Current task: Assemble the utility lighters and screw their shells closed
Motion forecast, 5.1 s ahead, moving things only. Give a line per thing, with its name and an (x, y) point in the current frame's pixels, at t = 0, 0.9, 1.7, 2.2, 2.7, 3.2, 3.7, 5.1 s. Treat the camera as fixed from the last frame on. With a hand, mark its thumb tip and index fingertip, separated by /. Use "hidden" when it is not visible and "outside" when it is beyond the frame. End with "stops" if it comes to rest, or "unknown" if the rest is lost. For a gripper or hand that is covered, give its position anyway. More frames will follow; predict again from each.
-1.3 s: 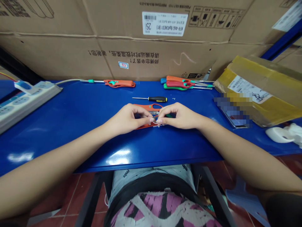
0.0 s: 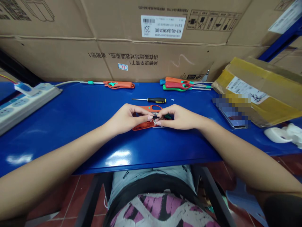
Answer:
left hand: (155, 118)/(154, 116) (155, 117)/(155, 115) (154, 120)/(154, 117) (155, 122)/(155, 119) (156, 116)/(156, 116) (154, 116)/(151, 123) (152, 121)/(150, 127) (152, 121)/(149, 127)
right hand: (157, 125)/(157, 126) (157, 124)/(160, 126) (155, 121)/(156, 121) (155, 124)/(157, 129) (155, 119)/(158, 125) (153, 120)/(155, 122) (152, 126)/(152, 124) (153, 124)/(152, 123)

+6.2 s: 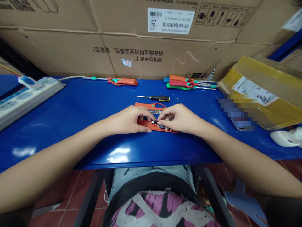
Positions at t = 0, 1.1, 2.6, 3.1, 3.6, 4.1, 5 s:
left hand: (151, 131)/(156, 122) (152, 130)/(159, 124) (154, 130)/(157, 127) (152, 129)/(159, 126) (153, 128)/(158, 126) (151, 124)/(158, 122) (151, 125)/(158, 123)
right hand: (160, 124)/(157, 124) (161, 127)/(160, 125) (163, 121)/(163, 121) (165, 121)/(164, 124) (168, 119)/(166, 121) (167, 121)/(165, 122) (169, 120)/(164, 123)

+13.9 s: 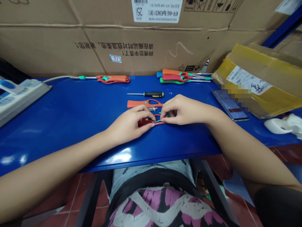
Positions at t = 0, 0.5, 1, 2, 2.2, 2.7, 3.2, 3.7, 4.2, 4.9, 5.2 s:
left hand: (153, 124)/(156, 122) (154, 125)/(156, 121) (154, 124)/(155, 122) (155, 123)/(156, 124) (154, 125)/(156, 126) (154, 126)/(155, 126) (154, 128)/(154, 125) (152, 129)/(154, 128) (151, 126)/(155, 117) (155, 126)/(156, 115) (156, 126)/(154, 116)
right hand: (165, 119)/(163, 123) (164, 121)/(162, 124) (164, 122)/(161, 124) (162, 122)/(162, 122) (162, 122)/(162, 123) (162, 122)/(161, 124) (161, 122)/(161, 123) (160, 123)/(159, 124) (159, 121)/(157, 117) (160, 126)/(160, 122) (160, 125)/(160, 124)

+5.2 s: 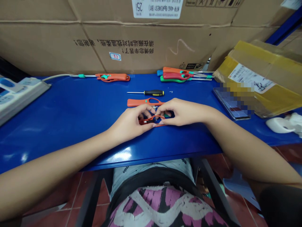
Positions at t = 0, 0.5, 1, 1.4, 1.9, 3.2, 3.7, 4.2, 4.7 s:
green plastic trigger: (166, 115) (166, 115) (166, 115) (164, 111) (158, 117) (155, 119) (152, 120) (155, 120) (154, 118)
left hand: (157, 125)/(154, 115) (158, 125)/(154, 115) (155, 125)/(154, 114) (150, 122)/(151, 117) (147, 122)/(146, 120) (148, 122)/(148, 120) (147, 123)/(149, 120) (149, 121)/(149, 120) (150, 120)/(149, 120)
right hand: (161, 124)/(160, 123) (159, 124)/(161, 122) (167, 113)/(165, 109) (168, 114)/(165, 112) (164, 121)/(159, 118) (164, 118)/(161, 120) (159, 121)/(158, 121) (165, 119)/(160, 121) (165, 117)/(162, 120)

